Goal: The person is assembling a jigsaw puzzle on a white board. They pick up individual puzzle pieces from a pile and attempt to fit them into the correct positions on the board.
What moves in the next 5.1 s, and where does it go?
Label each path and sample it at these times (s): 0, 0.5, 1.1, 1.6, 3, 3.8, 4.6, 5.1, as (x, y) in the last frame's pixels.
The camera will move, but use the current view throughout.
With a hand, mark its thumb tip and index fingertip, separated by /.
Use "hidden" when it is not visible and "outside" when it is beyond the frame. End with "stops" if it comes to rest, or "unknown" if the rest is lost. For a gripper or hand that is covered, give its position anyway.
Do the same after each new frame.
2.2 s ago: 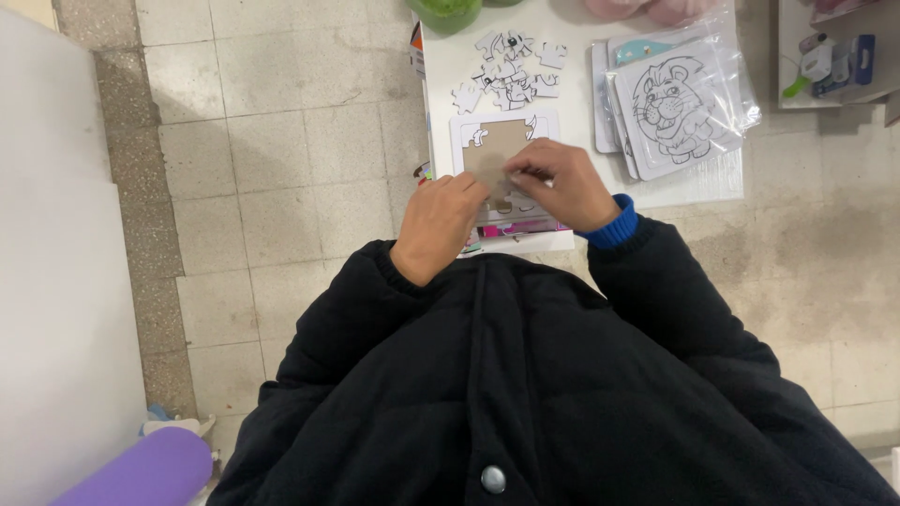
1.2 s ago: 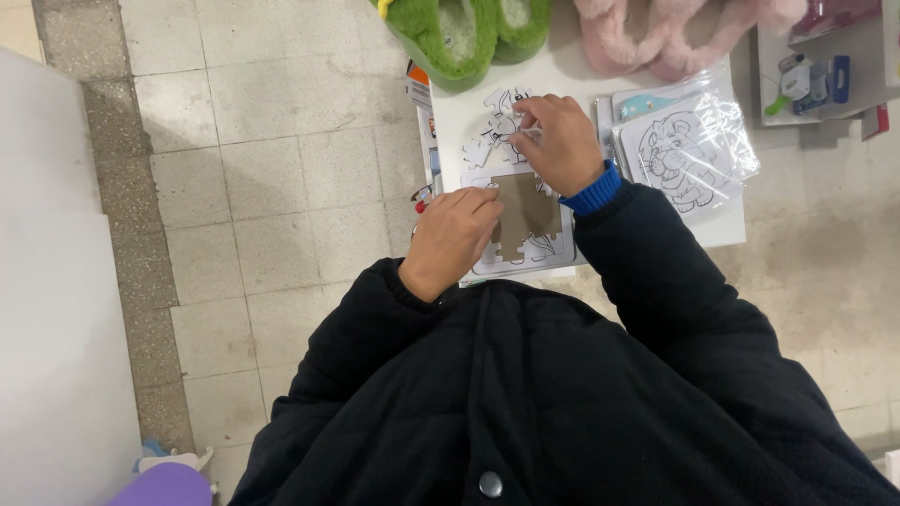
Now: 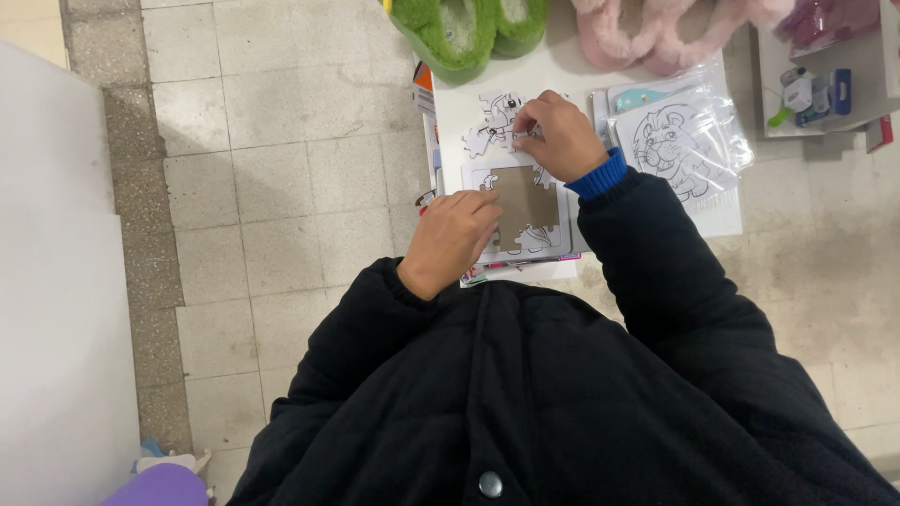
white jigsaw piece with paw outline: (520, 142) (521, 164) (500, 226) (509, 225) (540, 200) (538, 136) (523, 137) (522, 130)
left hand: (491, 229)/(496, 213) (492, 239)/(495, 223) (489, 254)/(489, 241) (484, 255)/(492, 235) (494, 248)/(496, 225) (489, 229)/(491, 221) stops
right hand: (517, 147)/(522, 129) (530, 162)/(530, 157) (516, 225)/(507, 214) (515, 218)/(510, 207) (544, 194)/(541, 185) (530, 147)/(538, 126) (518, 159)/(524, 133) (547, 116)/(546, 87)

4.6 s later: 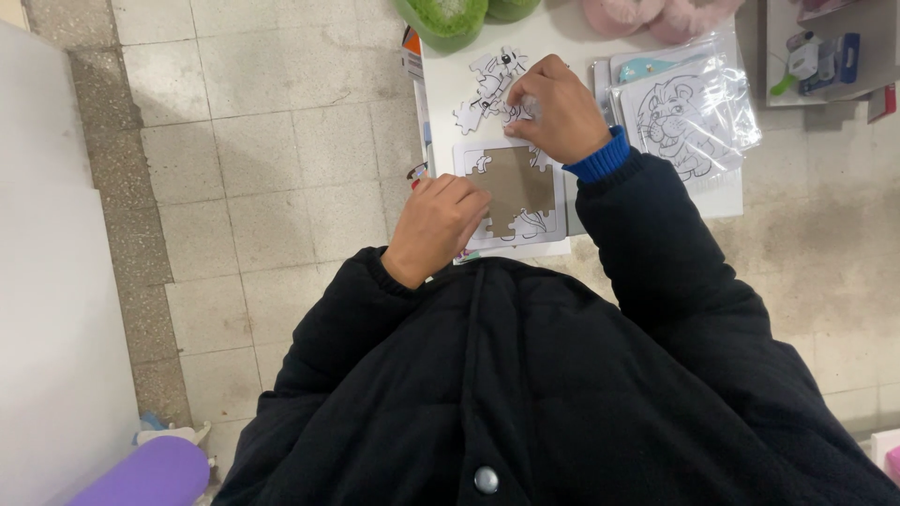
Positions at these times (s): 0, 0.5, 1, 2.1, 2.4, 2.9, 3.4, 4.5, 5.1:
white jigsaw piece with black lines: hidden hidden (496, 83) (498, 89) (508, 81) (493, 190) (491, 199) stops
left hand: (483, 215)/(485, 201) (482, 212)/(482, 201) (479, 216)/(483, 202) (477, 220)/(483, 206) (484, 220)/(486, 206) (475, 223)/(475, 211) (480, 218)/(472, 217) stops
right hand: (510, 132)/(516, 104) (541, 85)/(541, 51) (519, 116)/(518, 68) (495, 103)/(502, 77) (520, 75)/(523, 72) (500, 183)/(502, 178) (499, 192)/(500, 182) (504, 199)/(494, 188) (502, 198)/(493, 186)

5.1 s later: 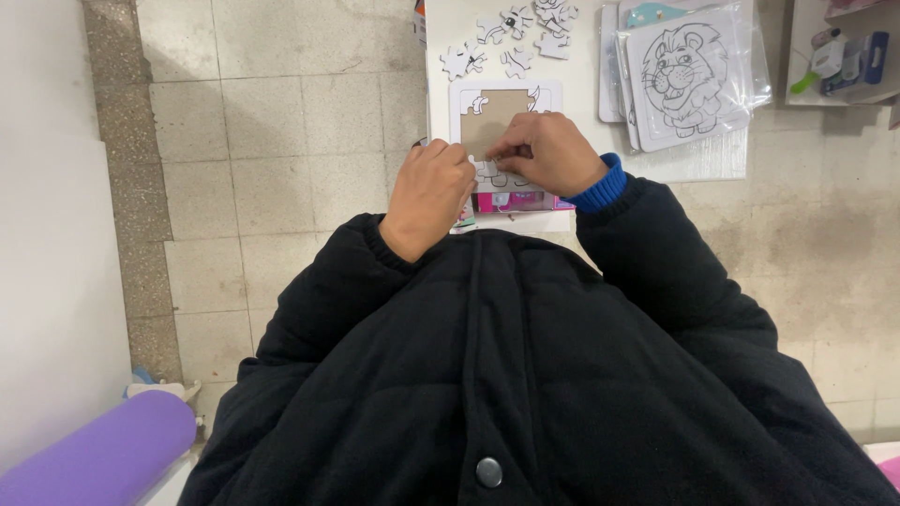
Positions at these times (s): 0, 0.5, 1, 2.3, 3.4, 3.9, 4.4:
white jigsaw piece with black lines: (487, 170) (490, 169) (494, 172) (493, 165) (490, 167) (527, 124) (517, 148)
left hand: (473, 185)/(466, 185) (463, 183)/(477, 173) (471, 185)/(475, 173) (469, 185)/(480, 164) (466, 192)/(473, 176) (467, 186)/(485, 160) (471, 183)/(485, 163)
right hand: (500, 168)/(492, 155) (502, 165)/(502, 152) (508, 167)/(507, 156) (506, 174)/(512, 149) (494, 177)/(505, 148) (529, 129)/(524, 117) (522, 145)/(516, 138)

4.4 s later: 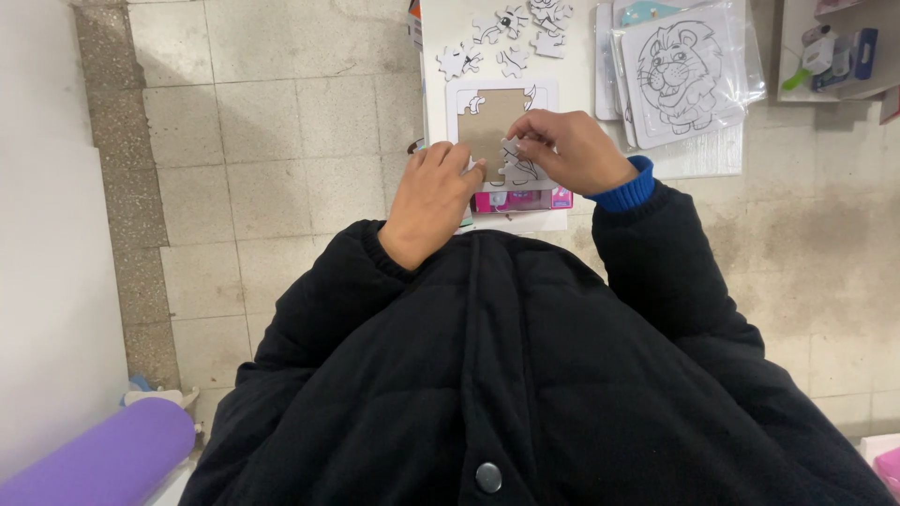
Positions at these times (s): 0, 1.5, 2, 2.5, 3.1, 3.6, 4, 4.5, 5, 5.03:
white jigsaw piece with black lines: (515, 149) (550, 64) hidden hidden hidden (563, 58) stops
white jigsaw piece with curved lines: (487, 32) (487, 32) (487, 32) (487, 32) (512, 18) (533, 103) (537, 94) stops
left hand: (469, 184)/(483, 164) (479, 181)/(493, 163) (482, 183)/(494, 166) (479, 187)/(493, 169) (480, 183)/(493, 168) (489, 174)/(505, 152) (493, 177)/(500, 145) (505, 174)/(515, 125) (508, 165)/(513, 119) (508, 165)/(513, 120)
right hand: (520, 146)/(514, 138) (539, 71)/(540, 55) (525, 73)/(540, 43) (533, 56)/(537, 26) (515, 49)/(524, 35) (538, 118)/(531, 110) (529, 132)/(529, 105) (534, 131)/(531, 108) (538, 138)/(539, 124) (539, 139)/(539, 124)

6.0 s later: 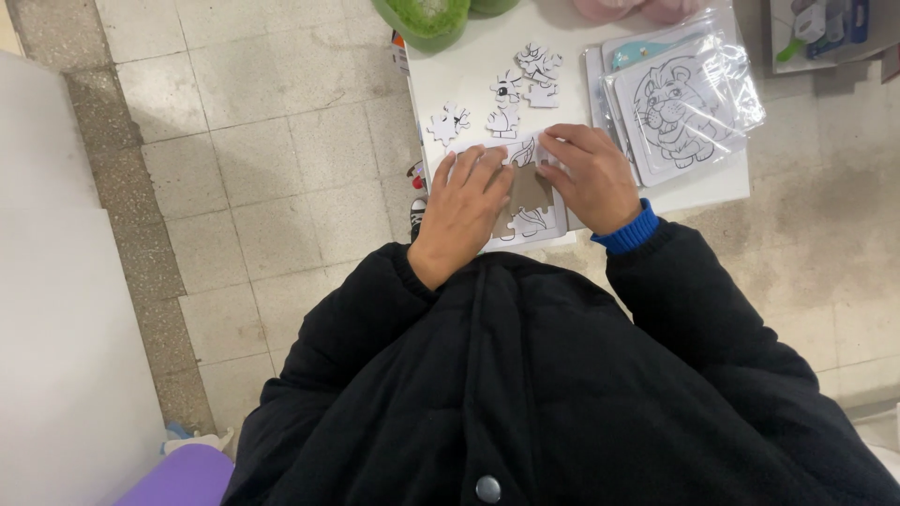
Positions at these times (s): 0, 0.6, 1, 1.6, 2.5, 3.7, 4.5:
left hand: (502, 201)/(509, 168) (502, 179)/(511, 159) (474, 180)/(489, 157) (464, 183)/(484, 169) (471, 171)/(483, 152) (464, 196)/(468, 178) (467, 197)/(468, 187)
right hand: (543, 173)/(538, 147) (551, 170)/(534, 157) (541, 177)/(530, 157) (538, 179)/(521, 153) (533, 179)/(521, 159) (499, 185)/(485, 163) (499, 176)/(484, 161)

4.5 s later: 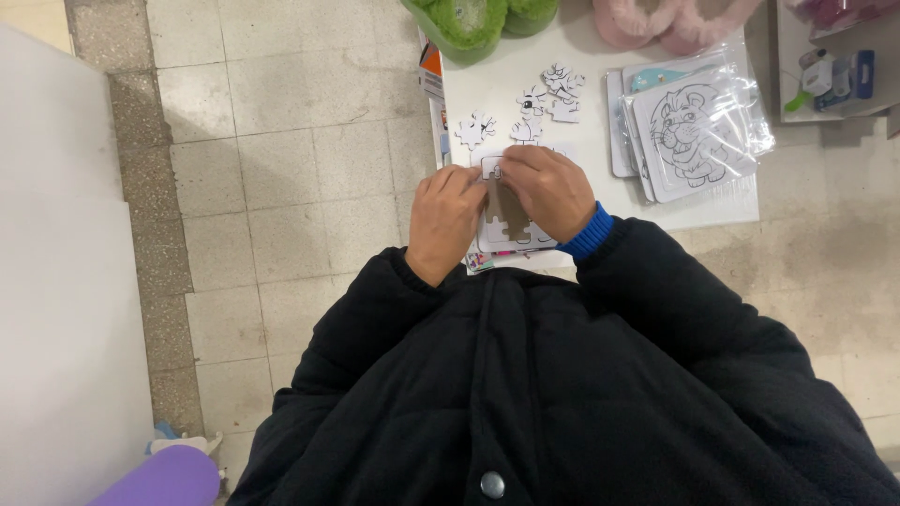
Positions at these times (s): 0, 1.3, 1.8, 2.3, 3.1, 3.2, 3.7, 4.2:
left hand: (481, 201)/(484, 191) (480, 200)/(488, 172) stops
right hand: (513, 184)/(500, 169) (528, 201)/(507, 177) (522, 204)/(498, 179) (529, 198)/(527, 170) (544, 185)/(543, 175) (546, 183)/(545, 174) (557, 130)/(554, 106) (544, 91)/(562, 70)

